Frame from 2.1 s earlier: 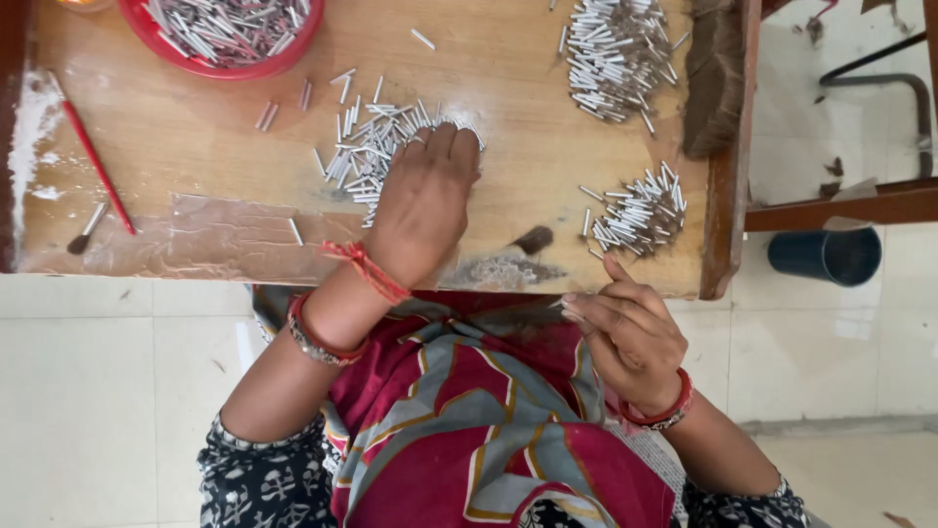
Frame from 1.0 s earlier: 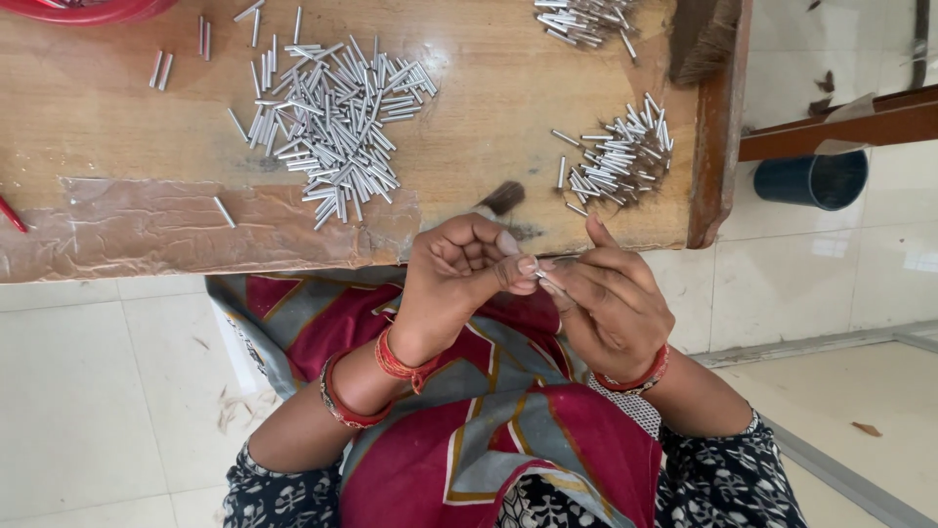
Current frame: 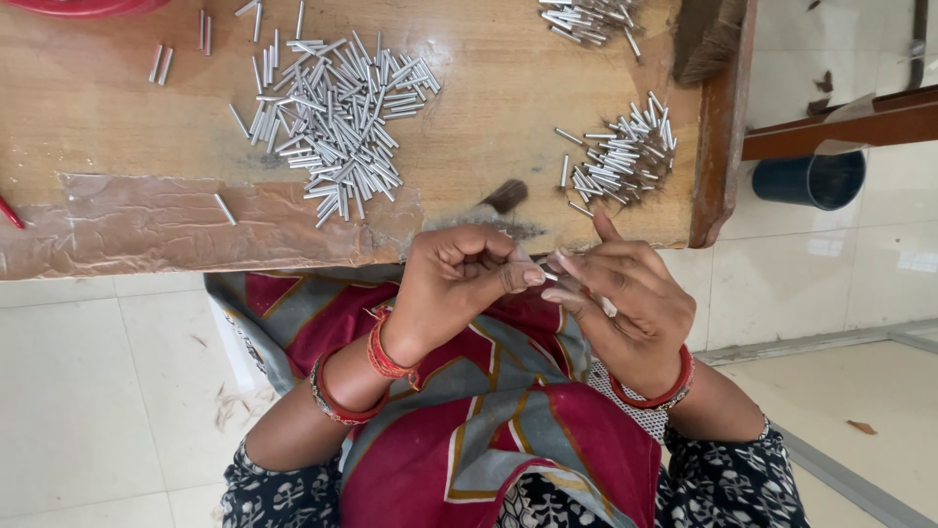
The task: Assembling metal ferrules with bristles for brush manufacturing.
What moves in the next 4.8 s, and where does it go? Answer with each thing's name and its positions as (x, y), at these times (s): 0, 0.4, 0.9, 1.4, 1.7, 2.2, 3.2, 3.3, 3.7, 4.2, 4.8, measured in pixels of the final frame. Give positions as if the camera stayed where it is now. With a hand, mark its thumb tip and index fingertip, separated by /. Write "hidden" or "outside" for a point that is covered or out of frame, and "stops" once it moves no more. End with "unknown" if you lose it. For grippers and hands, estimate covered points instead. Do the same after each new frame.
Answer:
small brown bristle bundle: (506, 197) (506, 197) (506, 197) (506, 197) (506, 197) (506, 197) (538, 226) (541, 229) (536, 230) (531, 232) (540, 235)
left hand: (528, 275)/(522, 270) (532, 279)/(524, 274) (529, 275)/(523, 275) (530, 282)/(523, 277) (533, 277)/(522, 273) (531, 274)/(522, 271) (530, 215)/(539, 203) (542, 215)/(544, 191) (518, 265)/(509, 190) (528, 220)/(539, 207) (534, 234)/(539, 210)
right hand: (560, 290)/(562, 252) (557, 299)/(558, 265) (558, 293)/(558, 263) (564, 289)/(557, 268) (571, 293)/(554, 271) (559, 286)/(546, 266) (580, 265)/(545, 245) (566, 255)/(569, 215) (614, 301)/(587, 184) (585, 259)/(549, 242) (552, 262)/(547, 253)

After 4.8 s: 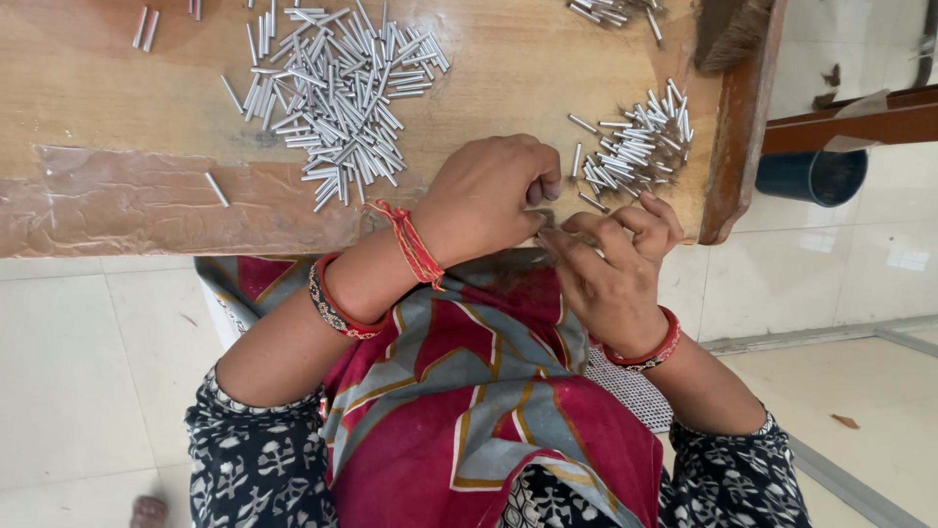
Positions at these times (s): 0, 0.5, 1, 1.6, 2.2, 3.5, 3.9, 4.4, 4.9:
small brown bristle bundle: (542, 219) (539, 203) (526, 185) stops
thin bristle tuft: hidden hidden (527, 231) (533, 248) (540, 257) (551, 249) (551, 249) (564, 260) (559, 256)
left hand: (536, 217)/(542, 192) (535, 216)/(536, 182) (521, 193)/(503, 178) (521, 261)/(517, 249) (536, 270)/(534, 271) (416, 119)/(430, 116) (486, 135)/(492, 112) (535, 254)/(531, 245) (529, 250)/(525, 235)
right hand: (553, 247)/(548, 237) (550, 253)/(544, 238) (547, 249)/(538, 230) (546, 265)/(544, 256) (568, 275)/(552, 260) (572, 262)/(565, 247) (581, 262)/(569, 246) (569, 272)/(572, 263) (560, 262)/(562, 251)

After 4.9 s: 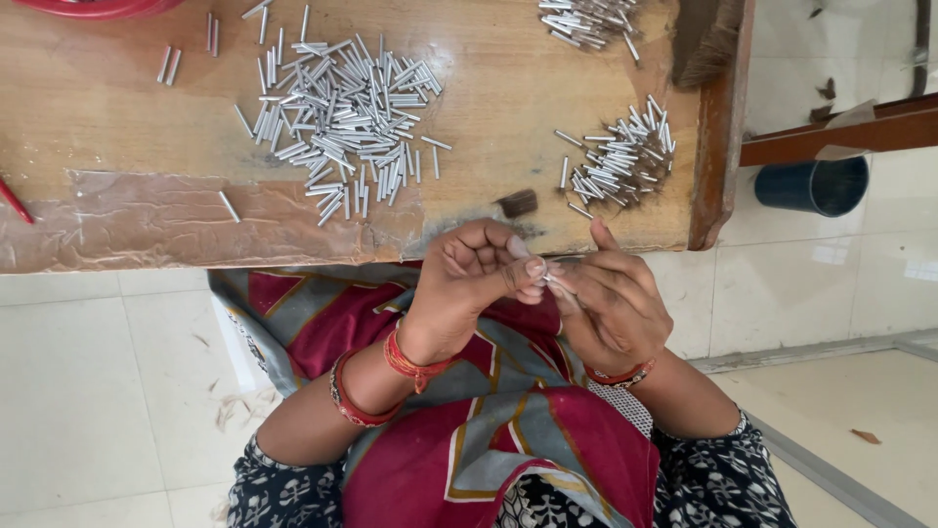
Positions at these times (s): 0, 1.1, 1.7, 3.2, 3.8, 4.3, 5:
small brown bristle bundle: (517, 204) (517, 204) (517, 204) (534, 213) (520, 200) stops
thin bristle tuft: hidden hidden hidden hidden (524, 249) (535, 265) (540, 263)
left hand: (527, 266)/(522, 252) (531, 273)/(522, 258) (526, 279)/(516, 276) (526, 217)/(532, 194) (487, 223)/(472, 206) (521, 274)/(519, 264) (480, 212)/(478, 204)
right hand: (557, 277)/(558, 266) (563, 290)/(554, 266) (557, 296)/(547, 278) (556, 256)/(545, 246) (545, 267)/(535, 249) (548, 282)/(547, 274) (564, 278)/(552, 263)

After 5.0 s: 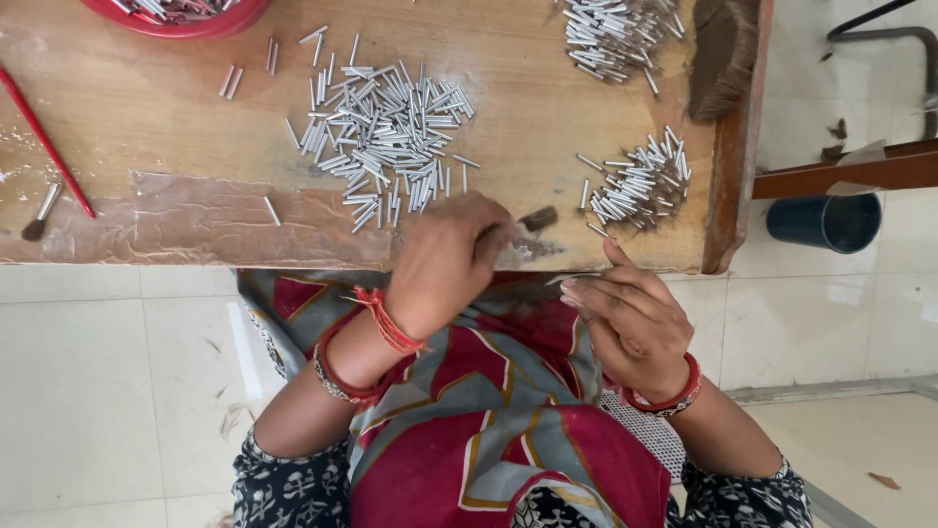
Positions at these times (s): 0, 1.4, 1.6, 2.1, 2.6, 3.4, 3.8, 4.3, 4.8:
small brown bristle bundle: (538, 220) (538, 220) (538, 220) (538, 220) (538, 220) (538, 220) (538, 220) (542, 237) (545, 254)
silver metal ferrule: (465, 177) hidden (557, 199) (563, 299) (563, 305) (560, 290) (562, 298) (601, 237) hidden
left hand: (502, 232)/(501, 224) (528, 205)/(534, 189) (521, 216)/(536, 196) (545, 285)/(539, 274) (547, 289)/(543, 282) (543, 287)/(533, 274) (550, 298)/(538, 289) (540, 236)/(539, 221) (539, 239)/(551, 228)
right hand: (580, 297)/(570, 281) (596, 292)/(596, 280) (594, 289)/(593, 276) (575, 306)/(579, 295) (568, 305)/(574, 294) (564, 310)/(573, 271) (575, 312)/(570, 292) (614, 249)/(613, 229) (588, 279)/(557, 262)

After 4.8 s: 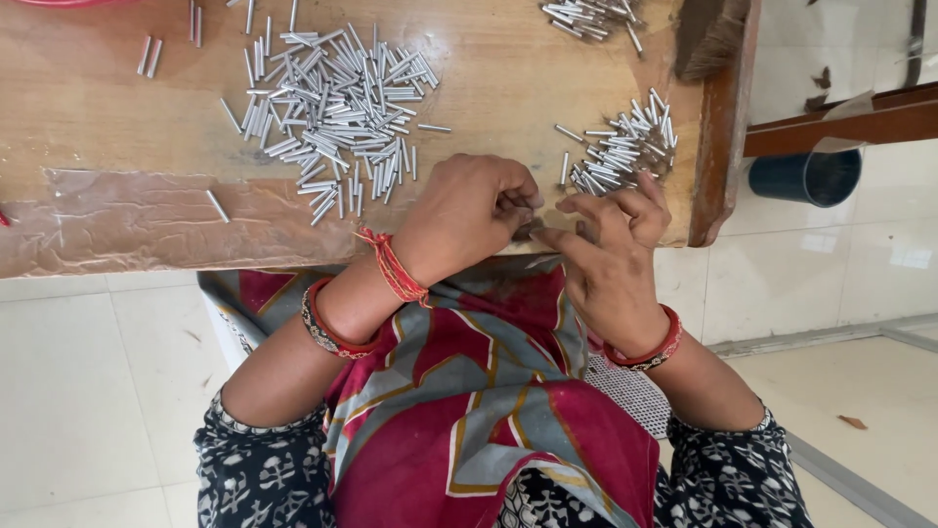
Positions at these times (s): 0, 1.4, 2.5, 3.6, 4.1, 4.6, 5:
small brown bristle bundle: (525, 227) (514, 192) stops
silver metal ferrule: (434, 128) (434, 128) (434, 128) (544, 287) (540, 262) (545, 271) (544, 272)
thin bristle tuft: hidden (523, 245) (540, 257) (556, 274) (549, 257) hidden hidden
left hand: (517, 211)/(530, 199) (485, 237)/(476, 225) (482, 202)/(486, 196) (532, 271)/(528, 256) (522, 253)/(519, 240) (525, 265)/(519, 251) (527, 268)/(519, 250)
right hand: (571, 251)/(538, 235) (534, 262)/(530, 246) (569, 275)/(554, 260) (554, 289)/(560, 276) (552, 267)/(548, 252) (539, 289)/(549, 242) (558, 287)/(552, 262)

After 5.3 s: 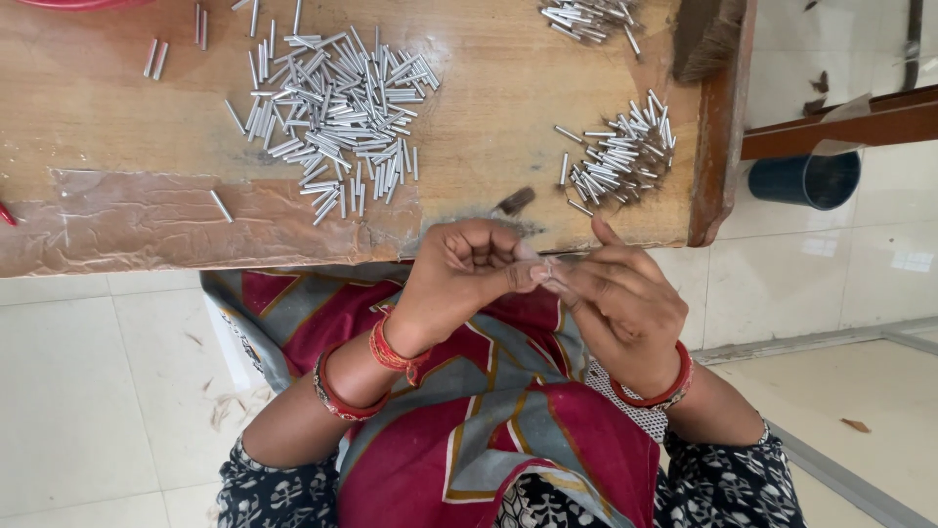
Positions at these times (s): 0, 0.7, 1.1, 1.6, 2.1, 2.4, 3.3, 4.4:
small brown bristle bundle: (517, 201) (524, 232) (521, 222) (517, 210) (513, 196) stops
silver metal ferrule: (415, 163) (415, 163) (415, 163) (415, 163) (415, 163) (415, 163) (416, 154) (543, 289)
thin bristle tuft: hidden hidden hidden (524, 244) (521, 259) (530, 258) (535, 265) (552, 275)
left hand: (533, 271)/(525, 263) (514, 208)/(530, 195) (524, 221)/(532, 197) (524, 203)/(517, 181) (501, 256)/(491, 237) (511, 269)/(511, 256) (425, 166)/(406, 151) (525, 272)/(523, 261)
right hand: (559, 284)/(552, 261) (575, 260)/(541, 240) (545, 247)/(539, 237) (548, 262)/(538, 245) (536, 264)/(534, 258) (547, 272)/(541, 265) (559, 277)/(551, 264) (551, 291)/(555, 278)

